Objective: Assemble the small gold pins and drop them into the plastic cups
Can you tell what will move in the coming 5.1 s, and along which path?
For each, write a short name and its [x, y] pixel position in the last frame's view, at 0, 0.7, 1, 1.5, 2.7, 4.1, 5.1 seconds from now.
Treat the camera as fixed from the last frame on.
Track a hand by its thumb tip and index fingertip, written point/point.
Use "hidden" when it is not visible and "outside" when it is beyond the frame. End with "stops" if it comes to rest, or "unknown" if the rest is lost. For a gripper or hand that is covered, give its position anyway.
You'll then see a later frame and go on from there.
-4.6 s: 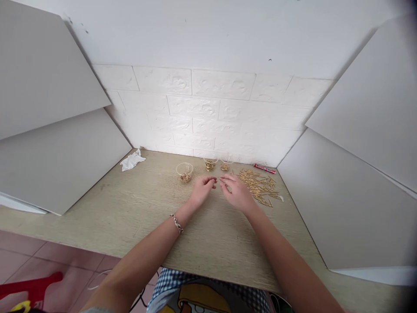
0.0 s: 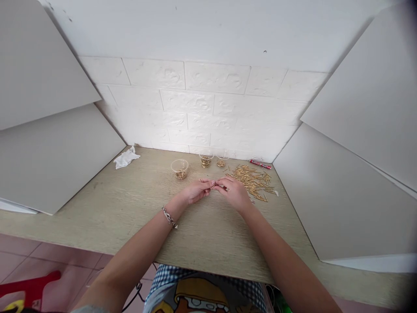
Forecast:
right hand: [214, 186]/[213, 186] [217, 183]/[217, 184] [221, 179]/[222, 187] [218, 181]/[215, 182] [220, 181]/[217, 182] [220, 181]/[218, 175] [219, 182]/[219, 189]

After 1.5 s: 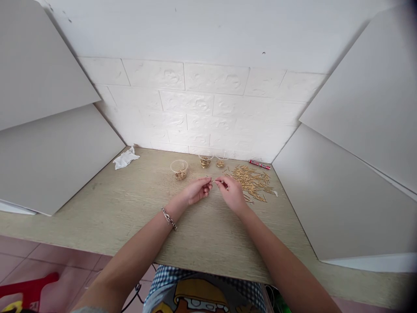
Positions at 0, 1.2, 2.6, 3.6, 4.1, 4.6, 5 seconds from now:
left hand: [212, 178]/[211, 184] [216, 181]/[213, 187] [217, 181]/[219, 185] [213, 176]/[217, 192] [213, 177]/[217, 192] [214, 179]/[218, 193] [197, 167]/[198, 168]
right hand: [217, 182]/[214, 182] [220, 182]/[217, 183] [219, 182]/[217, 175] [218, 183]/[219, 189] stops

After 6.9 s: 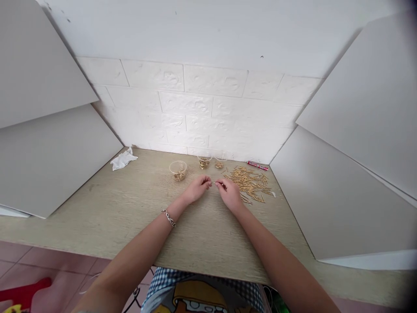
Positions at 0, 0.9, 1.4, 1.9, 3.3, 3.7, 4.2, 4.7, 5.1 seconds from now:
small gold pin: [215, 183] [214, 183] [214, 183] [215, 183] [216, 180] [224, 176] [217, 181] stops
left hand: [211, 183]/[211, 186] [212, 184]/[213, 187] [212, 183]/[214, 187] [212, 184]/[214, 187] [216, 183]/[218, 183] [215, 182]/[217, 180] [215, 182]/[216, 183] stops
right hand: [217, 183]/[214, 184] [217, 184]/[214, 185] [217, 184]/[214, 185] [217, 185]/[215, 186] [216, 181]/[213, 183] [223, 177]/[221, 184] [220, 182]/[217, 184] stops

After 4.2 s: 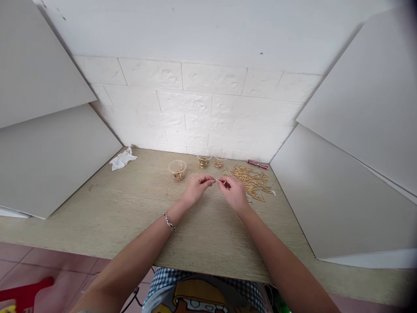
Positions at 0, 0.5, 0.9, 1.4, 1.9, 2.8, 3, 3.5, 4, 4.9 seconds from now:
right hand: [219, 182]/[217, 183] [220, 182]/[217, 184] [219, 182]/[217, 184] [218, 185]/[215, 185] [218, 183]/[216, 187] [228, 177]/[223, 177] [235, 175]/[231, 174] [246, 199]/[246, 198] [245, 202]/[242, 203] unknown

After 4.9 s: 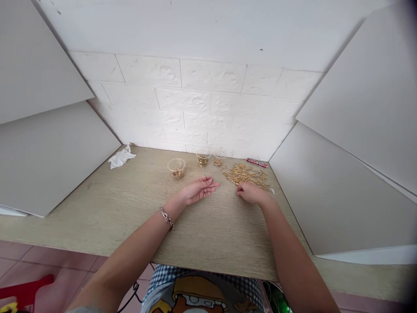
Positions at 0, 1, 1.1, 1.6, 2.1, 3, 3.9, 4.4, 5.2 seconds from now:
left hand: [213, 182]/[212, 181] [215, 181]/[215, 183] [215, 181]/[215, 183] [216, 182]/[215, 182] [215, 180]/[215, 182] [216, 180]/[216, 179] [215, 187]/[215, 189] [215, 188]/[214, 189] [220, 189]/[221, 191]

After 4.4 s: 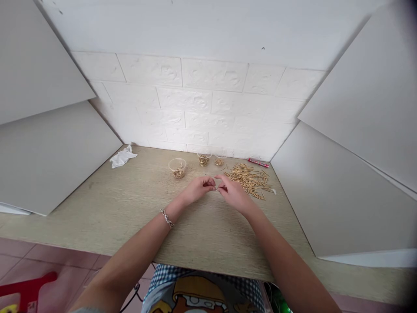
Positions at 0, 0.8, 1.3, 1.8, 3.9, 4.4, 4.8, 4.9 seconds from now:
small gold pin: [216, 183] [219, 182] [221, 178] [217, 176] [163, 163] [167, 165] hidden hidden
right hand: [220, 189]/[213, 179] [220, 180]/[219, 173] [224, 175]/[221, 177] [215, 170]/[216, 172] [159, 166]/[170, 164] [164, 161]/[172, 165] unknown

